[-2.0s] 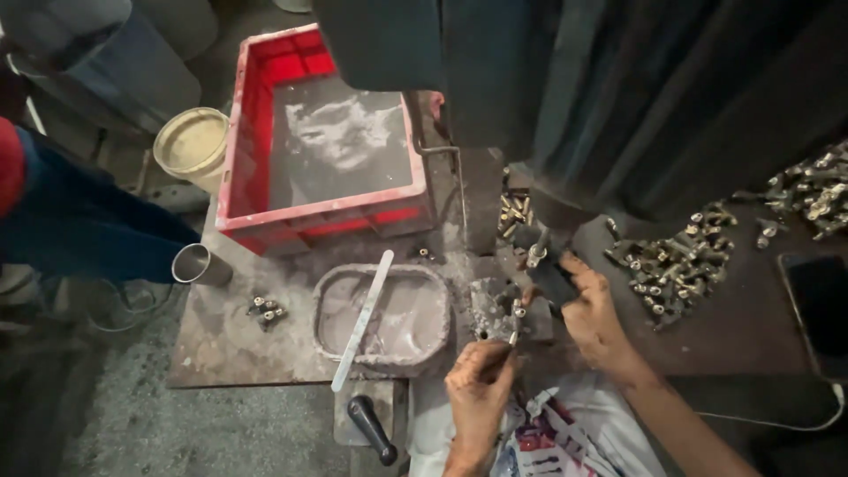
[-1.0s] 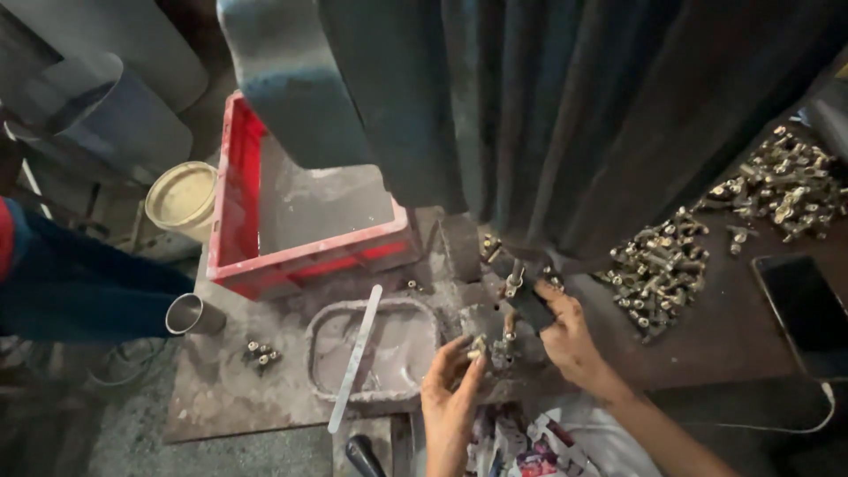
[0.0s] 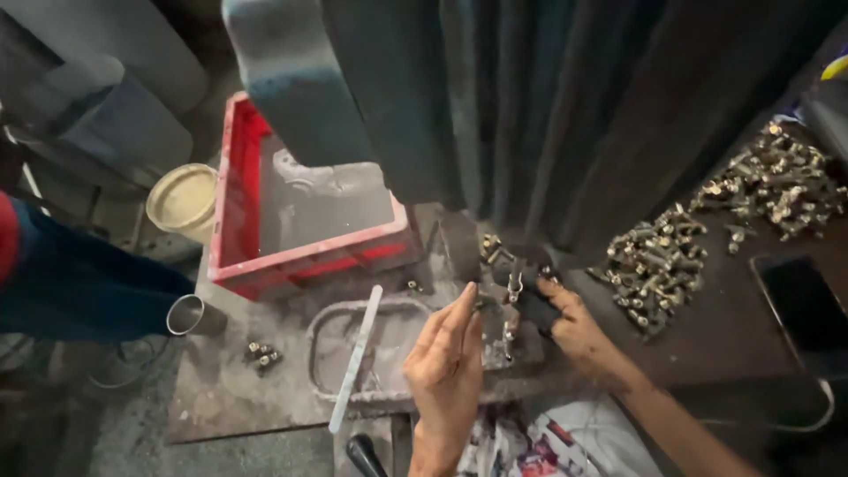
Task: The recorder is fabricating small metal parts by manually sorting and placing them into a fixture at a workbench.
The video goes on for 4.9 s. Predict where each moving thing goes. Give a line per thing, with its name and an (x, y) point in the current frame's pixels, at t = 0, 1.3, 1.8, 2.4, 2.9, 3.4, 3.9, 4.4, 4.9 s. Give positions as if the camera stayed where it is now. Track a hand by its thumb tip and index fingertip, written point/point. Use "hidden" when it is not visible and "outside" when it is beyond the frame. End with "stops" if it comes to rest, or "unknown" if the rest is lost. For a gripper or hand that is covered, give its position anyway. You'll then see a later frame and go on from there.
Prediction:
black holder block: (535, 307) (536, 333) (526, 310) (529, 307) (542, 290) (540, 284) (541, 291) (538, 294) (523, 307)
brass valve body: (507, 342) (512, 314) (518, 278) (504, 291) (510, 297) (508, 283) stops
brass valve body: hidden hidden hidden hidden (584, 389) (515, 322) (496, 322) (502, 344) (502, 344)
left hand: (472, 322)/(465, 289) (521, 336)/(511, 307) (516, 298)/(510, 273) (602, 283)/(592, 277) (566, 380)/(575, 371) (520, 365)/(541, 328) (505, 359)/(503, 328) (582, 334)/(586, 322) (422, 391)/(427, 367)
right hand: (547, 321)/(532, 290) (554, 349)/(539, 305) (536, 322)/(522, 292) (547, 329)/(539, 289) (528, 292)/(518, 297) (533, 290)/(518, 284) (527, 295)/(512, 295) (534, 305)/(515, 293) (533, 323)/(509, 301)

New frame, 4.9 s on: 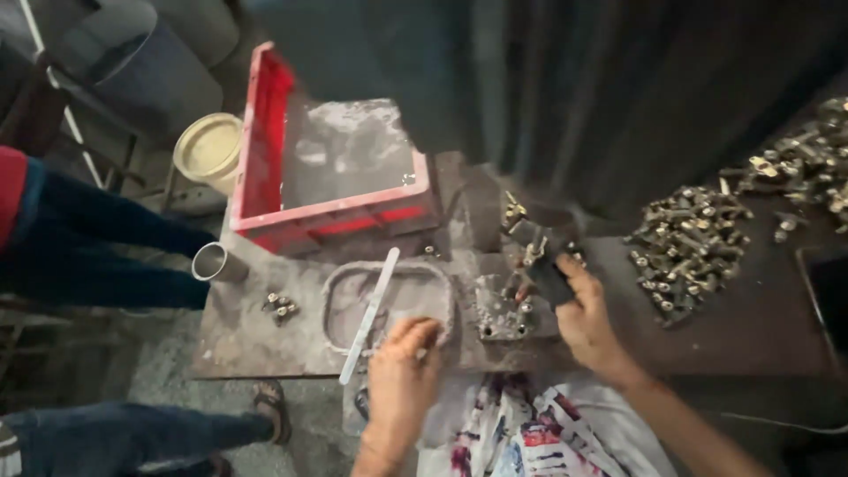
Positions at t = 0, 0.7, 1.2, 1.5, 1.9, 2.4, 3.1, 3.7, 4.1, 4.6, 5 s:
black holder block: (549, 280) (554, 279) (550, 280) (547, 283) (549, 282) (545, 285) (549, 287) (540, 282) (541, 285) (542, 292) (546, 303)
brass valve body: (534, 252) (537, 251) (533, 253) (530, 257) (531, 258) (529, 256) (529, 261) (526, 255) (527, 259) (522, 273) (435, 244)
brass valve body: (525, 313) (525, 313) (525, 313) (525, 313) (525, 313) (525, 313) (525, 313) (525, 313) (525, 313) (525, 299) (526, 287)
small brass plug pin: (424, 350) (446, 329) (509, 334) (518, 327) (498, 305) (487, 297) (484, 293) (475, 294) (471, 294) hidden hidden
left hand: (440, 351)/(447, 329) (436, 338)/(442, 332) (519, 353)/(511, 339) (523, 356)/(518, 338) (509, 317)/(499, 297) (493, 310)/(486, 289) (481, 295)/(466, 267) (509, 302)/(510, 283) (478, 304)/(463, 281) (488, 287)/(496, 264) (433, 314)/(433, 298)
right hand: (557, 297)/(534, 273) (560, 292)/(538, 268) (552, 290)/(525, 266) (547, 291)/(527, 273) (552, 295)/(532, 273) (549, 292)/(525, 272) (562, 294)/(551, 263) (550, 300)/(537, 267) (545, 291)/(525, 279) (564, 311)/(551, 278) (576, 351)/(547, 322)

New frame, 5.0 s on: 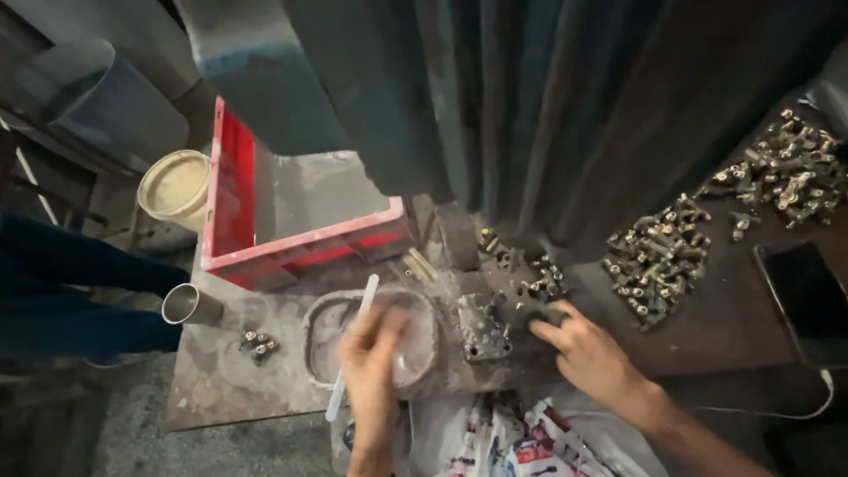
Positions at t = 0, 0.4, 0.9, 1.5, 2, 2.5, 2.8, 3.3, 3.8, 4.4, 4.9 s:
black holder block: (534, 315) (535, 310) (523, 310) (524, 303) (522, 289) (519, 294) stops
brass valve body: (512, 301) (512, 291) (516, 282) (512, 284) (516, 264) (513, 270) stops
brass valve body: hidden hidden hidden hidden (604, 277) (586, 330) (500, 315) (492, 330) stops
left hand: (424, 338)/(423, 322) (512, 318)/(505, 290) (520, 297)/(512, 266) (552, 370)/(551, 345) (588, 299)/(596, 281) (563, 342)/(564, 321) (519, 333)/(522, 318) (593, 224)/(596, 215) (593, 233)/(594, 222) (597, 245)/(604, 231) (609, 241)/(611, 232)
right hand: (568, 361)/(537, 334) (538, 319)/(528, 293) (526, 320)/(518, 293) (534, 318)/(525, 290) (540, 302)/(530, 269) (543, 312)/(532, 271) (539, 309)/(525, 267) stops

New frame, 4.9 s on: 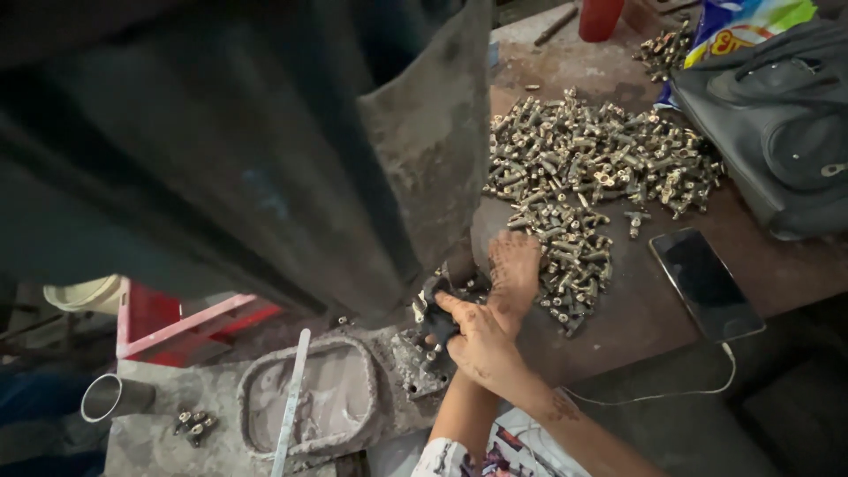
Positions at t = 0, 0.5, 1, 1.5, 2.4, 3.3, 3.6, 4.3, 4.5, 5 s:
black holder block: (439, 322) (453, 312) (449, 324) (440, 330) (438, 329) (433, 331) (451, 332) (442, 359) (446, 363) (439, 329)
brass valve body: (429, 355) (429, 355) (429, 355) (429, 355) (429, 355) (429, 355) (429, 355) (424, 329) (422, 321) (418, 302)
small brass plug pin: hidden hidden hidden (378, 402) (386, 370) (382, 379) (347, 363) hidden hidden hidden
left hand: (528, 254)/(529, 245) (518, 381)/(517, 367) (338, 427)/(342, 410) (376, 420)/(378, 410) (393, 377)/(385, 361) (391, 390)/(381, 366) (347, 371)/(313, 338) (357, 412)/(364, 402) (351, 381)/(342, 353) (387, 332)/(376, 309)
right hand: (459, 335)/(442, 295) (469, 323)/(443, 293) (449, 332)/(430, 318) (453, 348)/(421, 324) (453, 349)/(440, 315) (439, 339)/(412, 326) (456, 330)/(437, 314) (486, 387)/(457, 365) (467, 367)/(442, 337) (448, 338)/(437, 322)

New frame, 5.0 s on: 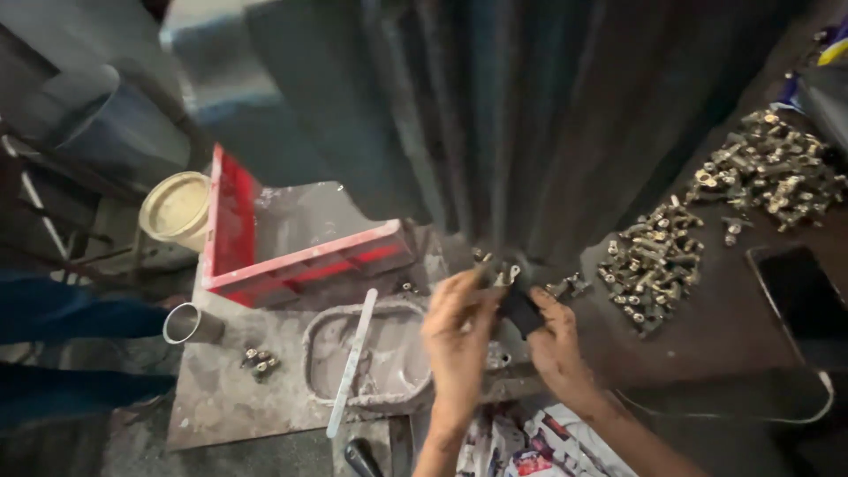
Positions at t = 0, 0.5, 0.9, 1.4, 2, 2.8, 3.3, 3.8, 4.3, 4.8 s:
black holder block: (521, 309) (524, 315) (541, 290) (534, 287) (529, 291) (525, 306) stops
brass valve body: (507, 277) (504, 309) (524, 293) (518, 284) (514, 285) (496, 283) stops
brass valve body: hidden hidden (586, 385) (553, 324) (495, 338) stops
small brass plug pin: hidden hidden hidden hidden hidden hidden (476, 371) (477, 361) (475, 319) (463, 346)
left hand: (491, 299)/(484, 274) (577, 283)/(571, 275) (572, 376)/(565, 363) (540, 370)/(557, 335) (552, 376)/(558, 345) (407, 389)/(414, 375) (468, 387)/(465, 374) (485, 370)/(479, 356) (479, 326)/(478, 307) (470, 357)/(457, 331)
right hand: (530, 318)/(520, 301) (539, 335)/(534, 294) (526, 295)/(509, 295) (523, 291)/(507, 284) (520, 296)/(505, 290) (529, 319)/(502, 296) (523, 311)/(500, 298) (528, 316)/(503, 303) (525, 309)/(503, 295) (524, 311)/(498, 295)

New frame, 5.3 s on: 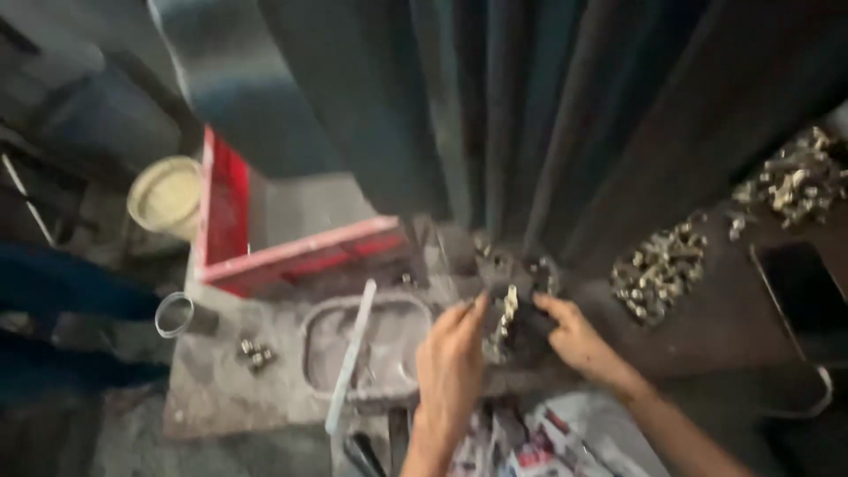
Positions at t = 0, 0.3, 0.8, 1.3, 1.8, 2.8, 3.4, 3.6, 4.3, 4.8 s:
black holder block: (533, 318) (557, 400) (540, 334) (535, 309) (530, 312) (552, 281) (551, 283) (553, 286) (536, 301) (532, 301)
brass valve body: (510, 303) (524, 395) hidden hidden hidden hidden hidden hidden hidden hidden
brass valve body: (497, 344) (497, 344) (515, 316) (509, 307) (503, 299) (518, 276) stops
brass valve body: hidden hidden hidden hidden (609, 283) (498, 314) (510, 339) stops
left hand: (480, 336)/(485, 310) (512, 402)/(515, 388) (522, 343)/(510, 311) (567, 378)/(575, 345) (636, 278)/(620, 274) (511, 358)/(513, 320) (565, 317)/(562, 316) (573, 336)/(575, 329) (415, 387)/(420, 374) (481, 385)/(477, 376)
right hand: (550, 338)/(539, 312) (581, 398)/(544, 367) (553, 346)/(532, 308) (555, 315)/(545, 304) (549, 317)/(530, 286) (538, 287)/(514, 282) (538, 290)/(519, 281) (540, 293)/(520, 285) (536, 317)/(510, 295) (538, 317)/(514, 299)

